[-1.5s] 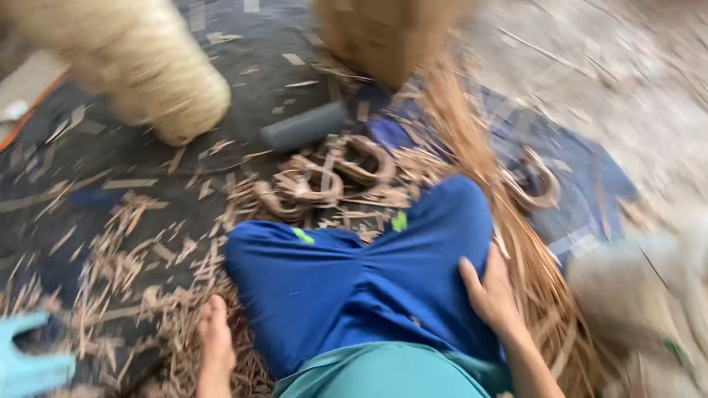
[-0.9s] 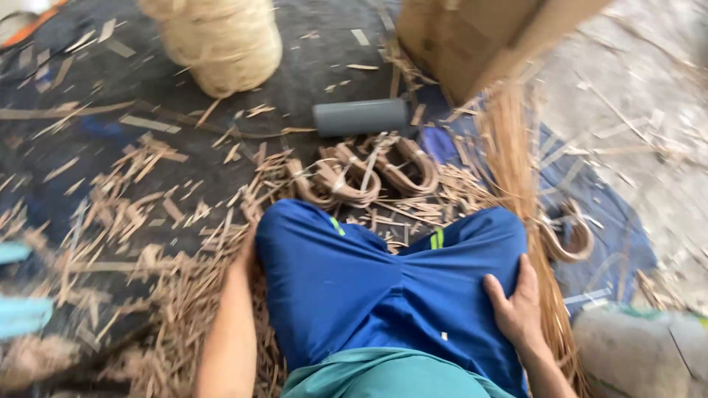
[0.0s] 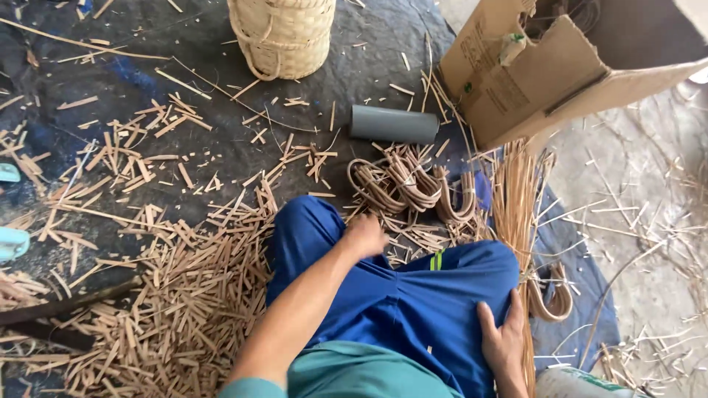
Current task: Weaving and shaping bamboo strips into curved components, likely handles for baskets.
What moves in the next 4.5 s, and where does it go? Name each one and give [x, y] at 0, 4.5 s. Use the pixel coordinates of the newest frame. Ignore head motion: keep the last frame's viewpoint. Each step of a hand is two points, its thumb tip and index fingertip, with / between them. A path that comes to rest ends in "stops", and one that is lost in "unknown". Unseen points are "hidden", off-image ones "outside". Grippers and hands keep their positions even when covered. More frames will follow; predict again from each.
left hand: [389, 236]/[377, 229] [545, 269]/[563, 234]

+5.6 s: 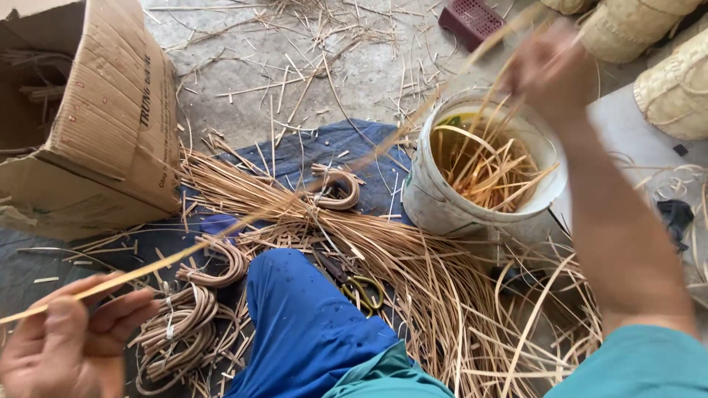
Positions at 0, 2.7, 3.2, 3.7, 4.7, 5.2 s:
long thin orange bamboo strip: [254, 218] [347, 208] [194, 281] [324, 56] [288, 180] [223, 218]
left hand: [52, 299]/[91, 286] [201, 298]/[199, 285] unknown
right hand: [505, 72]/[501, 89] [236, 266]/[236, 256] [393, 166]/[394, 163] [367, 44]/[375, 53] [488, 193]/[478, 180] [438, 180]/[438, 179]

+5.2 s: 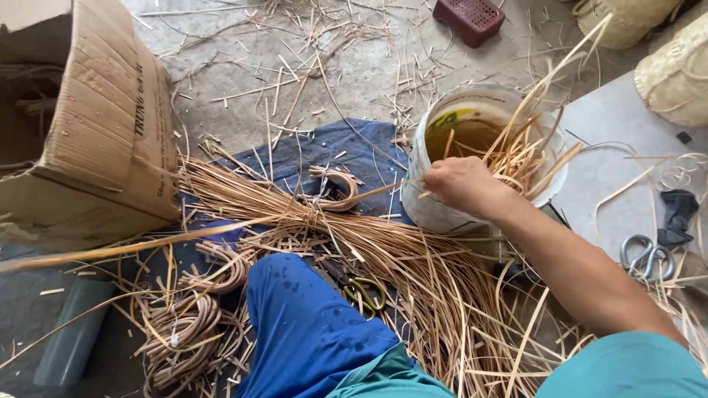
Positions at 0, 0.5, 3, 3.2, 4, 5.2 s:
long thin orange bamboo strip: [210, 231] [127, 211] hidden [126, 288] [247, 278] [244, 339]
right hand: [430, 185]/[430, 185] [367, 87]/[374, 86] unknown

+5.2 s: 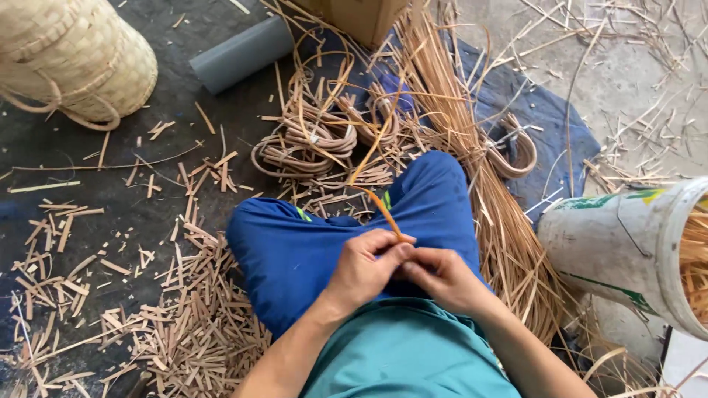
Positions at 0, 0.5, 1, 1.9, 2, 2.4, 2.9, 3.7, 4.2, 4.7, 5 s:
long thin orange bamboo strip: [378, 205] [323, 122] [497, 213] [482, 194] [484, 195] [483, 196] [477, 197] [460, 231] [456, 193] [460, 186] [471, 180]
tied bundle of U-shaped bamboo pieces: [319, 133] [319, 133] [319, 133] [319, 133] [319, 133] [319, 133] [319, 133] [319, 133] [319, 133] [331, 131] [328, 146]
U-shaped bamboo piece: [261, 160] [261, 160] [275, 160] [290, 176] [306, 173] [322, 174] [308, 172] [359, 282] [336, 213] stops
U-shaped bamboo piece: hidden hidden hidden hidden hidden hidden [362, 196] [393, 300] [327, 166] hidden hidden
left hand: [400, 244]/[402, 238] [301, 257]/[256, 233] [279, 169]/[261, 166] [276, 195]/[273, 189] [296, 186]/[294, 176] [340, 196]/[340, 192] [314, 210]/[314, 201] [339, 260]/[361, 270] [312, 183]/[313, 171] [336, 160]/[339, 147] [331, 187]/[323, 160]
right hand: [407, 266]/[396, 264] [643, 223]/[637, 231] [477, 236]/[475, 237] [462, 218]/[460, 222] [462, 219]/[461, 223] [461, 220]/[460, 224] [456, 217]/[455, 220] [445, 281]/[443, 279] [462, 225]/[457, 224] [462, 214]/[460, 215] [462, 210]/[474, 185]

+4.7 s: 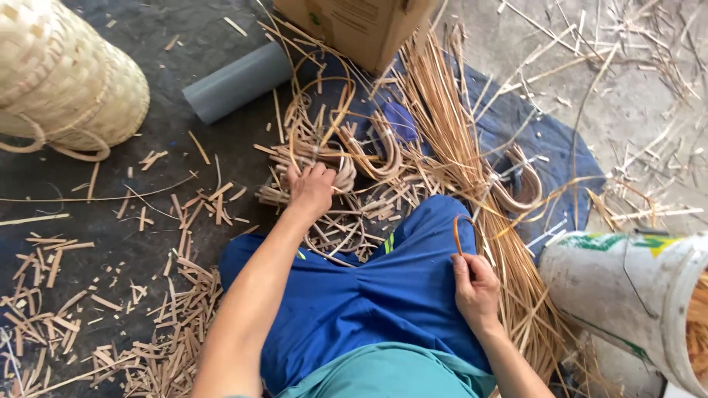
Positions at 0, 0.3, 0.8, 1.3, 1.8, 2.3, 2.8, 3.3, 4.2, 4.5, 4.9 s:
long thin orange bamboo strip: [457, 227] [469, 221] [408, 244] [458, 240] [441, 244] [414, 234] [553, 237] [426, 250] [475, 268] [458, 270] [436, 256]
tied bundle of U-shaped bamboo pieces: [323, 164] [314, 201] [354, 282] [316, 286] [314, 298] [273, 310] [314, 304] [368, 301] [418, 304] [400, 299] [383, 291]
left hand: [328, 188]/[332, 174] [319, 233]/[311, 203] [350, 326]/[349, 290] [278, 318]/[299, 289] [272, 336]/[284, 290] [297, 342]/[275, 299] [338, 330]/[331, 301] [400, 345]/[389, 317] [402, 352]/[393, 338] [387, 350]/[380, 345] [374, 347]/[363, 338]
right hand: [458, 258]/[456, 257] [459, 252]/[472, 226] [368, 310]/[364, 295] [419, 276]/[419, 266] [414, 265]/[391, 251] [377, 279]/[376, 269] [476, 227]/[482, 224] [398, 325]/[404, 317] [420, 309]/[397, 292] [399, 319]/[386, 292] [378, 307]/[372, 282]

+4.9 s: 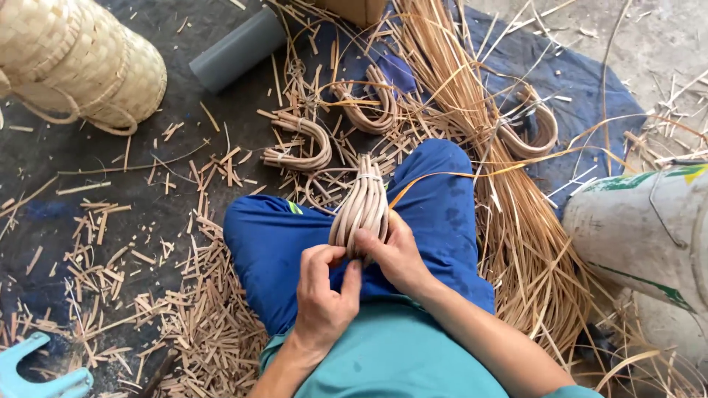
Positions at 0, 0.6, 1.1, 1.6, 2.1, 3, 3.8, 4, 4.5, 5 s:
long thin orange bamboo strip: [418, 181] [423, 182] [411, 178] [414, 128] [420, 159] [529, 173] [482, 210] [502, 222] [496, 229] [490, 233]
tied bundle of U-shaped bamboo pieces: [363, 212] [361, 209] [362, 212] [365, 135] [383, 140] stops
U-shaped bamboo handle piece: hidden hidden hidden [296, 283] [329, 264] [396, 277] [383, 266] [388, 274] stops
left hand: [355, 263]/[342, 252] [350, 254]/[329, 228] [362, 264]/[353, 255] [308, 305]/[291, 294] [317, 275]/[316, 250] [389, 290]/[387, 278] [389, 293]/[387, 287] [385, 301]/[386, 287] [389, 305]/[387, 279] [391, 296]/[389, 277]
right hand: [361, 230]/[359, 213] [356, 238]/[349, 217] [360, 220]/[356, 221] [355, 149]/[354, 152] [392, 198]/[380, 196] [507, 207]/[497, 194] [431, 276]/[414, 258] [440, 274]/[433, 260] [433, 284]/[420, 276] [431, 290]/[420, 286]

